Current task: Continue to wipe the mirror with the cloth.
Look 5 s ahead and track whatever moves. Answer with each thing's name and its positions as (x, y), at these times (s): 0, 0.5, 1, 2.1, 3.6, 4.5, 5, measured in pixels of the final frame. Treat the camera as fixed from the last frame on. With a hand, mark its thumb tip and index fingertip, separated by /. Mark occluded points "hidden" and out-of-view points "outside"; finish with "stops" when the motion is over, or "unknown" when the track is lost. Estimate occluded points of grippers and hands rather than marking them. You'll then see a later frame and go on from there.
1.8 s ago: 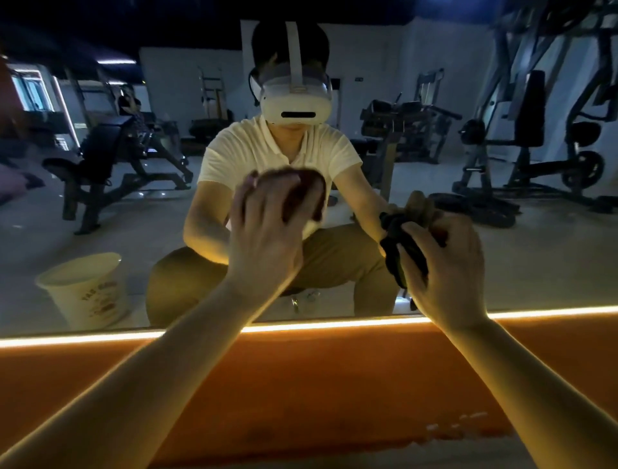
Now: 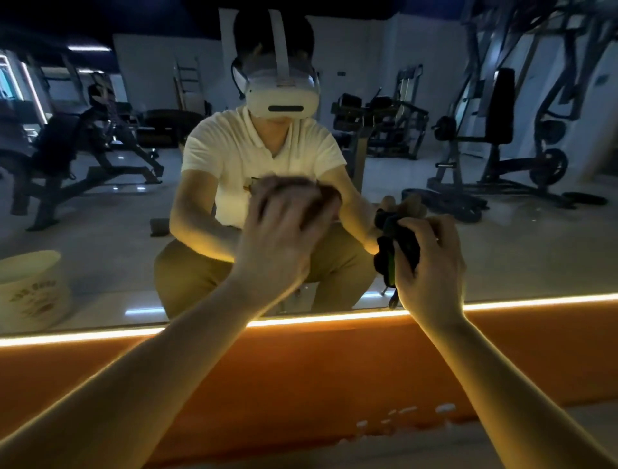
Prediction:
dark reddish-brown cloth: (301, 201) (348, 283) (362, 291) (419, 197) (468, 277) (539, 195) (554, 192)
black and green cloth with loop: (399, 253) (439, 263) (436, 266) (513, 237) (569, 243) (593, 245) outside
left hand: (303, 227)/(323, 194) (347, 307)/(364, 285) (362, 314)/(374, 293) (417, 222)/(442, 188) (473, 303)/(498, 286) (530, 214)/(571, 185) (556, 220)/(579, 199)
right hand: (397, 240)/(405, 226) (441, 255)/(451, 241) (439, 261)/(450, 245) (518, 226)/(527, 212) (568, 232)/(565, 217) (589, 237)/(598, 219) outside

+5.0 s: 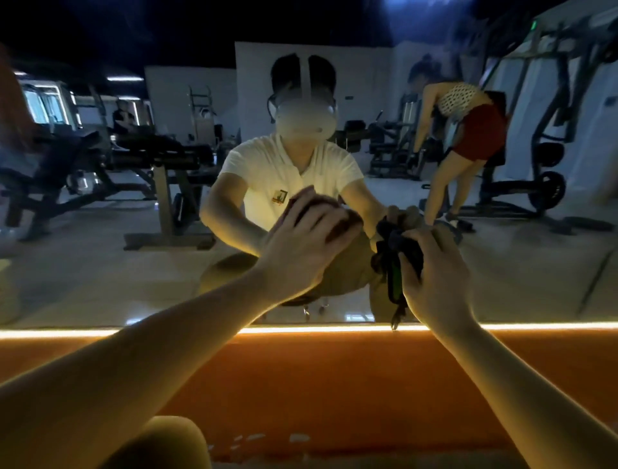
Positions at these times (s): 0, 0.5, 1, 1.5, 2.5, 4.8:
dark reddish-brown cloth: (328, 219) (351, 297) (384, 305) (425, 292) (502, 213) hidden
black and green cloth with loop: (399, 263) (467, 268) (477, 267) (521, 259) (578, 254) outside
left hand: (330, 246)/(355, 226) (354, 289)/(369, 279) (371, 328)/(404, 310) (420, 310)/(453, 297) (486, 236)/(530, 204) unknown
right hand: (403, 255)/(408, 238) (466, 261)/(473, 246) (472, 260)/(478, 240) (519, 248)/(522, 233) (578, 241)/(588, 226) outside

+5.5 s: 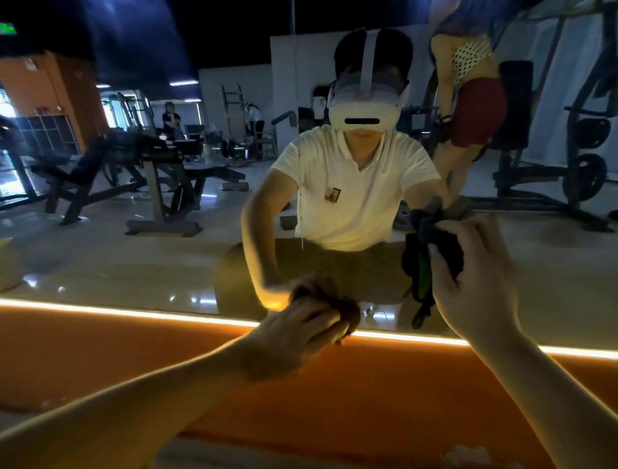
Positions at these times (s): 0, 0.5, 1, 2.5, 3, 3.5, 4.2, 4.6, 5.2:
dark reddish-brown cloth: hidden (379, 244) (409, 204) (521, 241) (559, 205) (570, 329) (617, 340) outside outside
black and green cloth with loop: (433, 258) (474, 257) (493, 269) outside outside outside outside outside outside
right hand: (434, 246)/(441, 230) (472, 247)/(485, 230) (493, 257)/(497, 240) outside outside outside outside outside outside

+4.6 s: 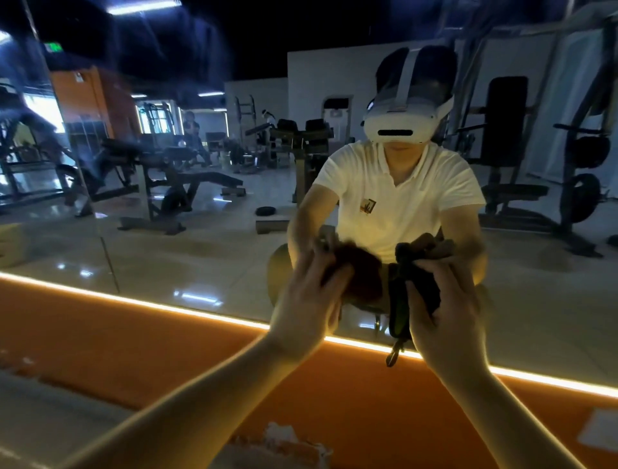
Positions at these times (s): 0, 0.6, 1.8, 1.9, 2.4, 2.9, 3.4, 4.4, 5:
dark reddish-brown cloth: (353, 272) (407, 284) (523, 195) (535, 268) (555, 169) (553, 321) (497, 345) (391, 277) (373, 267)
black and green cloth with loop: (412, 292) (462, 301) outside outside outside outside (616, 321) (498, 293) (424, 282)
left hand: (341, 290)/(347, 268) (388, 304)/(402, 280) (496, 221)/(508, 187) (513, 289)/(529, 261) (525, 203)/(539, 162) (536, 344)/(557, 318) (483, 366)/(505, 338) (386, 305)/(380, 276) (379, 290)/(366, 258)
right hand: (412, 280)/(415, 266) (456, 284)/(460, 266) outside outside outside outside (612, 309)/(609, 288) (495, 285)/(495, 267) (423, 272)/(420, 256)

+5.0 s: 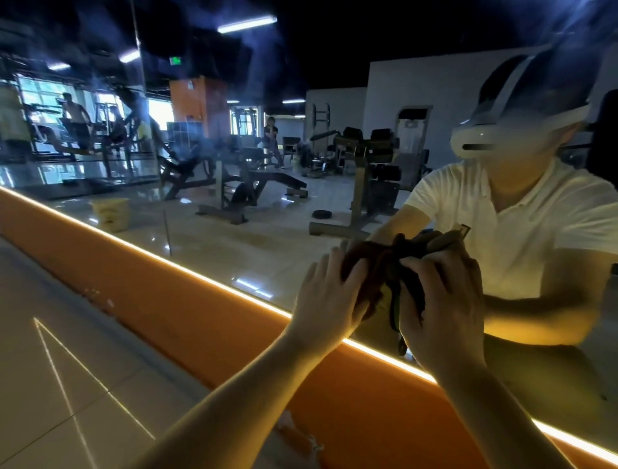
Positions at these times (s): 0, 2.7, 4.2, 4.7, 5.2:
dark reddish-brown cloth: (368, 269) (288, 249) outside outside outside
black and green cloth with loop: (408, 289) (389, 277) outside outside outside
left hand: (371, 291)/(362, 258) (278, 267)/(269, 245) outside outside outside
right hand: (408, 279)/(409, 263) (386, 275)/(380, 254) outside outside outside

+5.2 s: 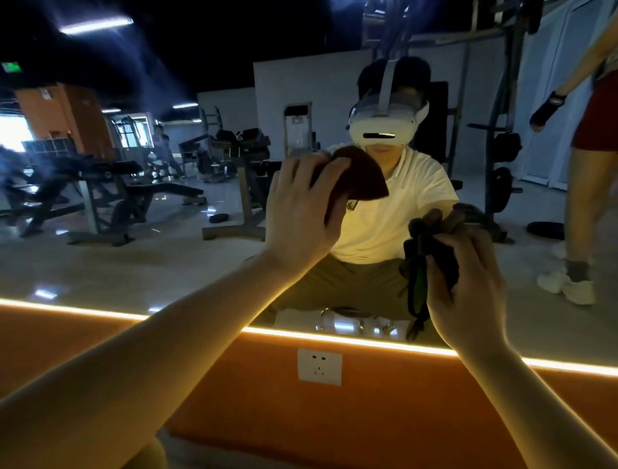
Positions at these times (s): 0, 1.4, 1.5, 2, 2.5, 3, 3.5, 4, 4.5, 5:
dark reddish-brown cloth: (354, 176) (420, 195) (423, 271) (430, 200) (435, 267) (418, 347) (482, 258) (531, 178) (525, 299) (545, 347)
black and green cloth with loop: (429, 268) (471, 288) (476, 290) (477, 292) (486, 292) (491, 303) (561, 330) (606, 279) outside outside
left hand: (342, 198)/(336, 167) (405, 212)/(401, 195) (406, 287)/(414, 269) (416, 217)/(412, 197) (422, 276)/(425, 262) (398, 371)/(421, 349) (466, 275)/(469, 251) (508, 195)/(504, 175) (506, 313)/(532, 290) (536, 355)/(548, 340)
right hand: (433, 257)/(436, 242) (478, 275)/(476, 259) (483, 274)/(483, 260) (482, 280)/(486, 262) (490, 279)/(493, 262) (491, 289)/(497, 269) (561, 309)/(562, 290) (612, 263)/(616, 245) outside outside

